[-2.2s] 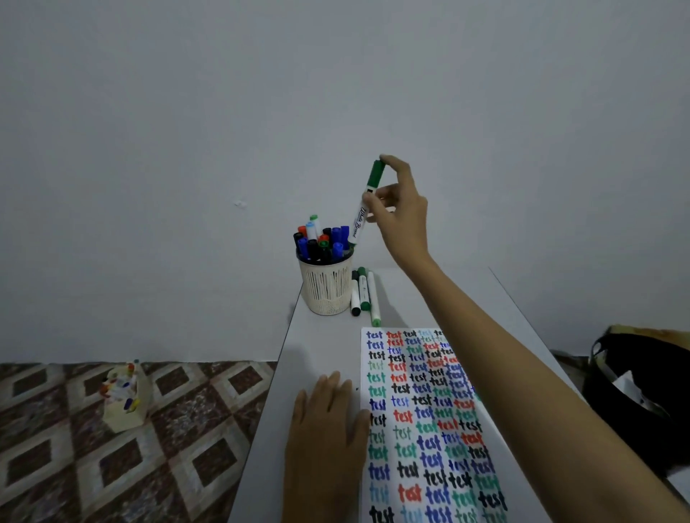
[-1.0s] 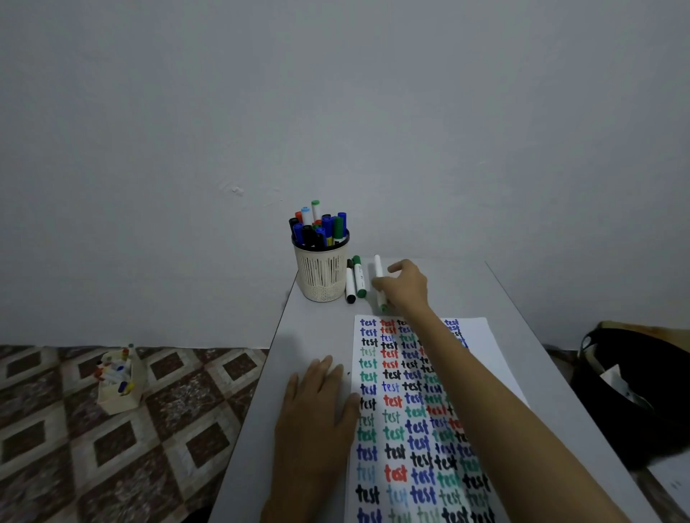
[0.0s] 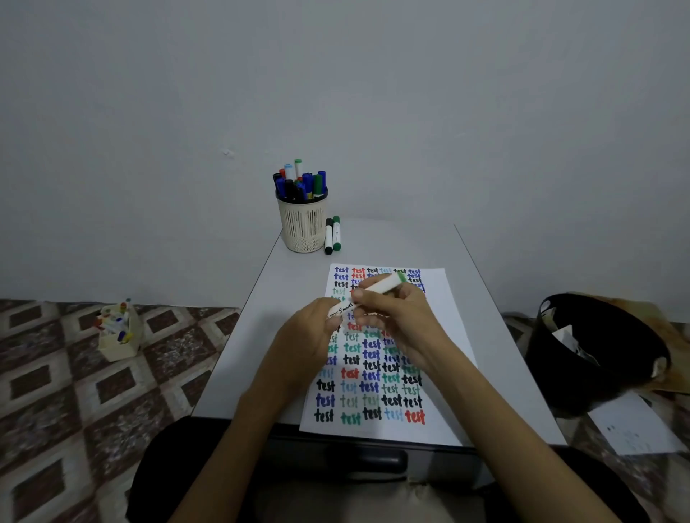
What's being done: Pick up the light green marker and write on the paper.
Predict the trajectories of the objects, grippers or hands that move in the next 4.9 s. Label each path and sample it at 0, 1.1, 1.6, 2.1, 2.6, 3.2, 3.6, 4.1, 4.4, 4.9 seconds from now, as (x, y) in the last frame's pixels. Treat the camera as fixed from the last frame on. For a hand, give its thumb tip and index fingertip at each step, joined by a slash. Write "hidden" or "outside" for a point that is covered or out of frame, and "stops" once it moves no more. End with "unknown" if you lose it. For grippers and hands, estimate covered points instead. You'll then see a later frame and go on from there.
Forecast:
long white marker with light green ends: (367, 294) (459, 294) (465, 285) (464, 285) (464, 286) (467, 287) (473, 288) (466, 285) (486, 288) (417, 301)
left hand: (339, 311)/(343, 308) (344, 330)/(352, 318) (343, 333)/(351, 324) (344, 332)/(350, 324) (344, 332)/(350, 324) (344, 331)/(350, 324) (343, 332)/(350, 325) (344, 332)/(350, 325) (340, 335)/(339, 314) (338, 319)/(339, 307)
right hand: (354, 299)/(356, 290) (412, 293)/(421, 289) (426, 299)/(442, 298) (428, 301)/(442, 298) (429, 305)/(443, 299) (431, 302)/(446, 299) (434, 298)/(449, 299) (433, 300)/(449, 299) (440, 275)/(462, 286) (410, 301)/(408, 295)

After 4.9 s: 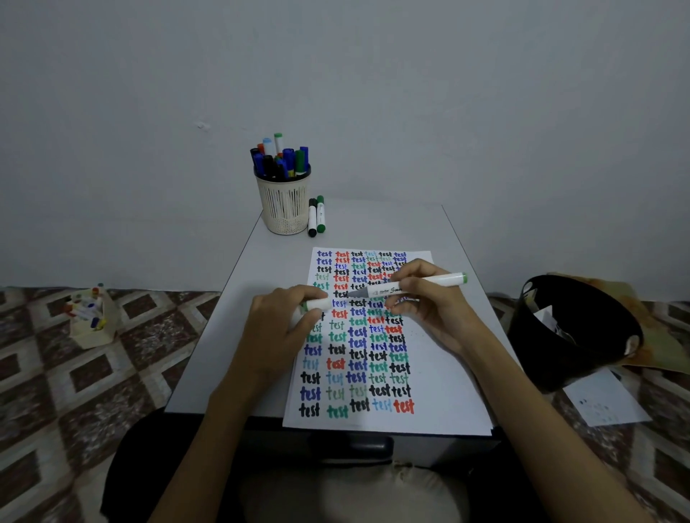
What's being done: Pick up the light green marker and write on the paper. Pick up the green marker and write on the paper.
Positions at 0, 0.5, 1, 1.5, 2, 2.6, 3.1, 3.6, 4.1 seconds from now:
long white marker with light green ends: (405, 286) (376, 298) (360, 302) (357, 301) (340, 267) (292, 116) (289, 150) (291, 157) (291, 157)
left hand: (321, 306)/(323, 293) (325, 307)/(333, 294) (317, 304)/(318, 292) (314, 305)/(316, 289) (291, 290)/(286, 266) stops
right hand: (398, 286)/(395, 279) (377, 301)/(379, 291) (376, 303)/(368, 294) (372, 300)/(365, 296) (338, 262)/(331, 255) (299, 128)/(313, 55) (296, 150)/(287, 108) (335, 172)/(329, 136) (330, 231)/(331, 222)

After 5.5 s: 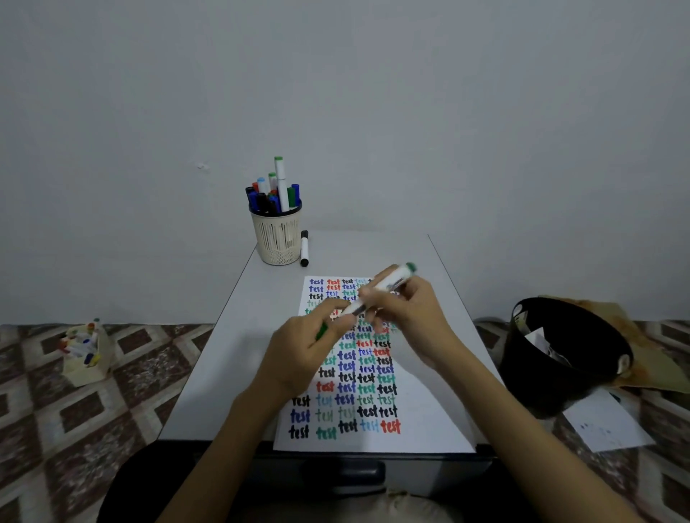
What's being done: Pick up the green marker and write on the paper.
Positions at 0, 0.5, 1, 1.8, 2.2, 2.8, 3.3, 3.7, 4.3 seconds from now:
white marker with dark green cap: (372, 294) (433, 298) (421, 305) (424, 304) (426, 304) (430, 302) (445, 300) (422, 295) (379, 319)
left hand: (349, 317)/(356, 314) (306, 339)/(314, 333) (304, 341)/(311, 336) (302, 340)/(310, 338) (302, 341)/(309, 338) (302, 340)/(310, 338) (303, 342)/(310, 335) (289, 339)/(291, 329) (307, 342)/(311, 322)
right hand: (364, 291)/(370, 292) (391, 306)/(417, 305) (389, 321)/(404, 316) (393, 320)/(408, 316) (396, 320)/(412, 316) (402, 317)/(416, 313) (406, 304)/(426, 305) (413, 293)/(402, 289) (380, 324)/(383, 312)

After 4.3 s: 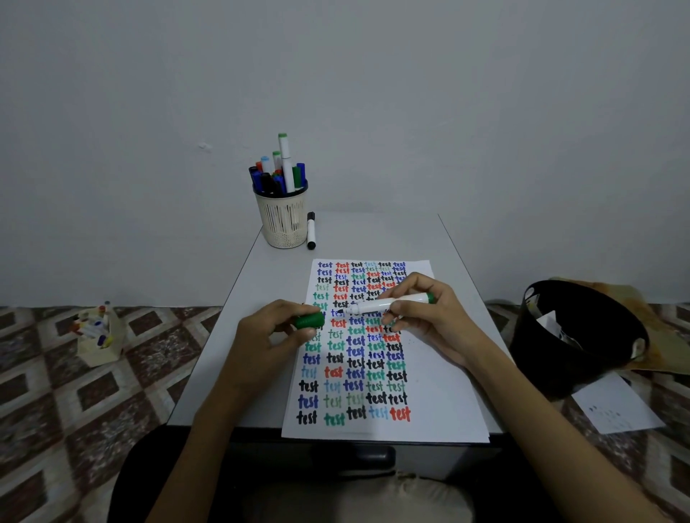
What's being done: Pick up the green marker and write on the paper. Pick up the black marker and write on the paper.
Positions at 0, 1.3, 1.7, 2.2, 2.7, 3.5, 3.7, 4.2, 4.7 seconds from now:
white marker with dark green cap: (390, 304) (319, 304) (325, 232) (292, 152) (289, 168) stops
white marker with black cap: (310, 231) (310, 231) (310, 231) (310, 231) (310, 231) (360, 229) (335, 285) (330, 308) (331, 313)
left hand: (315, 328)/(319, 307) (301, 312)/(300, 297) (299, 314)/(286, 288) (299, 318)/(292, 286) (300, 316)/(292, 285) (299, 308)/(295, 282) (314, 315)/(305, 278) (313, 326)/(320, 323) (317, 333)/(323, 331)
right hand: (391, 309)/(394, 297) (321, 310)/(312, 295) (316, 233)/(314, 225) (295, 149)/(295, 114) (330, 189)/(327, 156) (375, 220)/(377, 218) (340, 274)/(338, 274) (303, 303)/(321, 307) (300, 313)/(329, 312)

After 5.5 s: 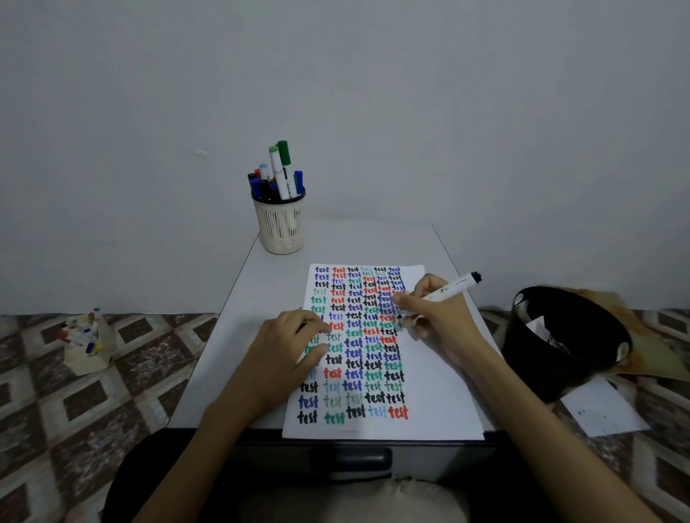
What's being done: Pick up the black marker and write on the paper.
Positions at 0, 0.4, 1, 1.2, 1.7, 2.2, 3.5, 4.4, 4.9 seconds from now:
white marker with black cap: (442, 294) (435, 300) (431, 300) (430, 300) (434, 299) (437, 297) (456, 297) (366, 325) (343, 328)
left hand: (325, 341)/(328, 331) (326, 341)/(329, 329) (327, 342)/(329, 329) (327, 342)/(330, 329) (327, 341)/(329, 330) (327, 342)/(328, 330) (302, 341)/(307, 322) (317, 333)/(328, 323) (311, 325)/(316, 320)
right hand: (393, 301)/(416, 302) (396, 310)/(415, 309) (397, 315)/(413, 313) (397, 321)/(412, 316) (397, 319)/(416, 314) (403, 316)/(420, 313) (420, 285)/(429, 288) (378, 324)/(381, 316) (344, 332)/(341, 327)

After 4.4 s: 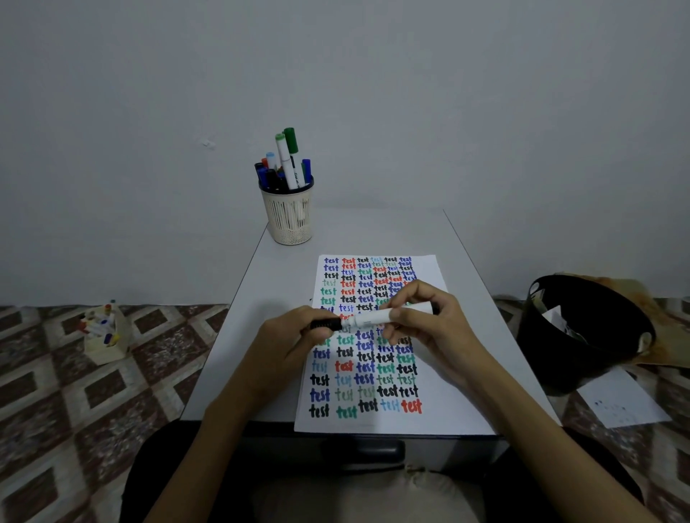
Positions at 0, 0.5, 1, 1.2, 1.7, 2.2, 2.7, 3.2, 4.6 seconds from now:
white marker with black cap: (377, 317) (354, 319) (348, 312) (341, 310) (345, 183) (304, 139) (302, 144) (296, 145) (288, 120)
left hand: (327, 325)/(338, 315) (321, 317)/(327, 312) (320, 318)/(325, 310) (323, 316)/(326, 306) (322, 313)/(301, 284) (322, 309)/(307, 295) (321, 310)/(307, 306) (313, 311)/(301, 279) (313, 312)/(304, 285)
right hand: (390, 316)/(393, 308) (355, 324)/(351, 319) (352, 315)/(350, 311) (336, 320)/(331, 306) (347, 182)/(352, 180) (305, 140)/(311, 139) (310, 147)/(312, 145) (305, 147)/(304, 144) (433, 311)/(442, 288)

